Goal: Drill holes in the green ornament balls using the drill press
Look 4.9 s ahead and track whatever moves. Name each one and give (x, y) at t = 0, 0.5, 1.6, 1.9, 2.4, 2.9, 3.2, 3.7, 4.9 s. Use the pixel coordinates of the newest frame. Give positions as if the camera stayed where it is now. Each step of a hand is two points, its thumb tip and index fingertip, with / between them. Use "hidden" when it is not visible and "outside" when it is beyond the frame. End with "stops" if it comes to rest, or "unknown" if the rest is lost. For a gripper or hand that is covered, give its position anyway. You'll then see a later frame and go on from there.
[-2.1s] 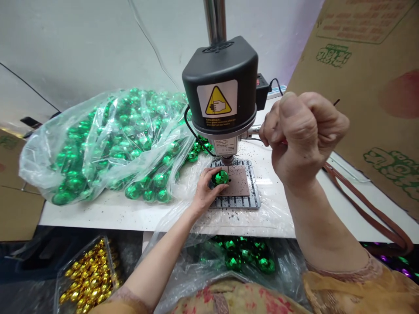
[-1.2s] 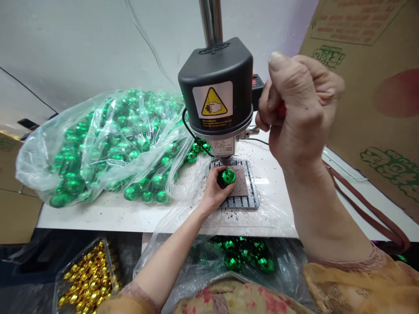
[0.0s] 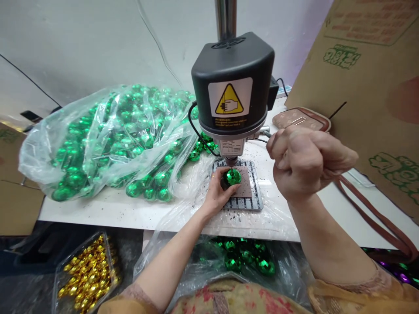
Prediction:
green faceted ornament ball: (233, 177) (232, 177) (238, 216) (232, 257) hidden hidden hidden hidden hidden
green faceted ornament ball: hidden hidden hidden hidden (208, 162) (220, 176) (225, 176) (232, 177) (232, 177)
left hand: (239, 184)/(230, 169) (239, 184)/(230, 170) (231, 200)/(225, 192) (198, 163)/(202, 155) (205, 157)/(208, 151) (221, 173)/(219, 164) (231, 182)/(227, 166) (238, 184)/(232, 168) (239, 183)/(232, 168)
right hand: (291, 135)/(293, 168) (277, 153)/(294, 178) (297, 87)/(298, 140) (299, 88)/(299, 140) (301, 95)/(298, 142) (305, 99)/(290, 141) (305, 97)/(290, 142) (302, 98)/(283, 137) (281, 150)/(295, 175)

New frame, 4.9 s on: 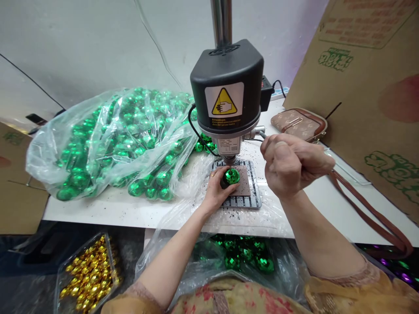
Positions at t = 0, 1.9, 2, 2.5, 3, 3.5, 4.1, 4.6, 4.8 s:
green faceted ornament ball: hidden (211, 147) (207, 146) (216, 170) (227, 173) (230, 176) stops
left hand: (238, 182)/(231, 167) (217, 147)/(211, 141) (215, 148)/(207, 142) (217, 172)/(212, 160) (229, 175)/(226, 163) (234, 184)/(228, 169) (238, 182)/(229, 169) stops
right hand: (272, 147)/(287, 172) (283, 101)/(285, 146) (282, 103)/(285, 146) (285, 106)/(287, 147) (285, 111)/(283, 147) (285, 107)/(281, 146) (279, 115)/(284, 153) (274, 141)/(287, 167) (270, 146)/(286, 171)

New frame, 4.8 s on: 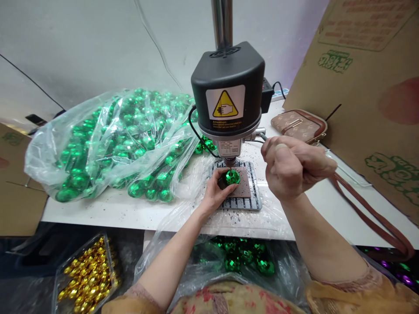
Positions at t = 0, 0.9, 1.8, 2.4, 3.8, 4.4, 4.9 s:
green faceted ornament ball: hidden hidden hidden (202, 151) (229, 177) stops
left hand: (238, 183)/(229, 170) (237, 184)/(230, 171) (202, 162)/(206, 155) (204, 151)/(202, 144) (234, 182)/(229, 167) (238, 182)/(229, 169) (238, 183)/(230, 170)
right hand: (271, 149)/(287, 173) (267, 158)/(283, 181) (285, 84)/(287, 135) (285, 90)/(287, 139) (291, 99)/(284, 137) (287, 95)/(286, 139) (281, 135)/(286, 166)

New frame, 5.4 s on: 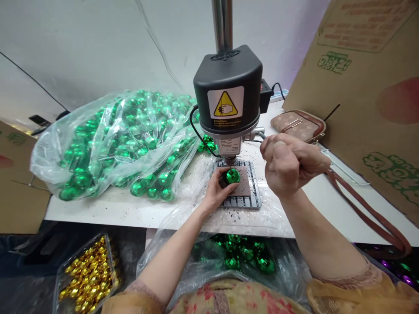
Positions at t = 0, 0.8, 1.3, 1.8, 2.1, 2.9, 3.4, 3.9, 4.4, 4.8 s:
green faceted ornament ball: (232, 176) (233, 176) (235, 221) hidden hidden hidden hidden hidden hidden hidden
green faceted ornament ball: hidden hidden hidden (212, 147) (208, 148) (223, 173) (230, 175) stops
left hand: (238, 182)/(230, 170) (238, 182)/(231, 170) (238, 221)/(232, 198) (216, 148)/(214, 144) (214, 151)/(211, 144) (225, 175)/(220, 165) (235, 181)/(228, 167) (237, 182)/(229, 168) stops
right hand: (270, 146)/(283, 169) (268, 143)/(281, 170) (280, 106)/(285, 146) (281, 111)/(284, 149) (280, 115)/(285, 151) (280, 117)/(283, 152) (280, 117)/(283, 152) (277, 112)/(282, 149) (277, 118)/(285, 156) (276, 132)/(285, 163)

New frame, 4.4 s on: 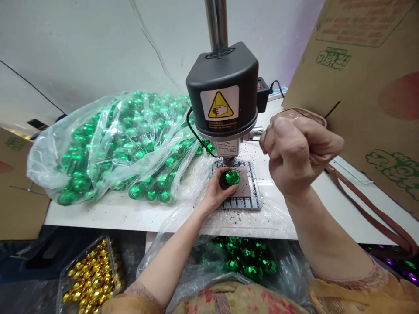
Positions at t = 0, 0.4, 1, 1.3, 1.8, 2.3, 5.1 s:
green faceted ornament ball: (232, 177) (232, 177) (232, 177) (232, 177) (232, 177) (240, 242) hidden
left hand: (237, 184)/(230, 170) (237, 184)/(230, 170) (238, 184)/(230, 170) (238, 184)/(230, 170) (237, 183)/(230, 170) (243, 254)/(245, 246) (228, 249)/(233, 232)
right hand: (275, 119)/(285, 157) (274, 133)/(285, 165) (267, 148)/(284, 173) (266, 154)/(286, 176) (271, 126)/(283, 162) (283, 88)/(291, 132) unknown

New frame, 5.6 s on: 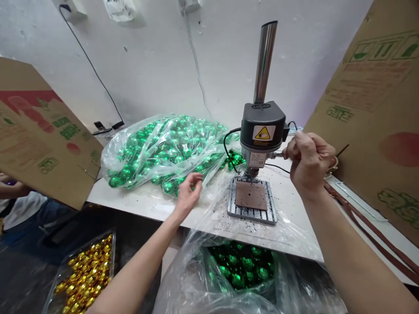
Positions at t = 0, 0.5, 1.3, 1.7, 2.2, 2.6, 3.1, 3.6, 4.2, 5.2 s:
green faceted ornament ball: hidden hidden hidden hidden hidden (222, 174) (232, 183) (243, 184) (250, 188) (252, 189)
large clear plastic bag of green balls: (167, 154) (167, 152) (170, 151) (173, 150) stops
left hand: (203, 184)/(206, 181) (212, 167)/(211, 157) (186, 175)/(184, 170) (185, 172)/(185, 173) (213, 183)/(214, 182) (223, 180)/(224, 171) (230, 176)/(230, 174) (245, 184)/(240, 179) (254, 193)/(249, 182) (255, 195)/(250, 183)
right hand: (295, 132)/(297, 156) (295, 136)/(295, 159) (294, 143)/(294, 161) (295, 141)/(294, 162) (294, 143)/(294, 164) (294, 143)/(296, 164) (296, 142)/(296, 164) (296, 140)/(295, 163) (296, 140)/(296, 163) (295, 143)/(295, 169)

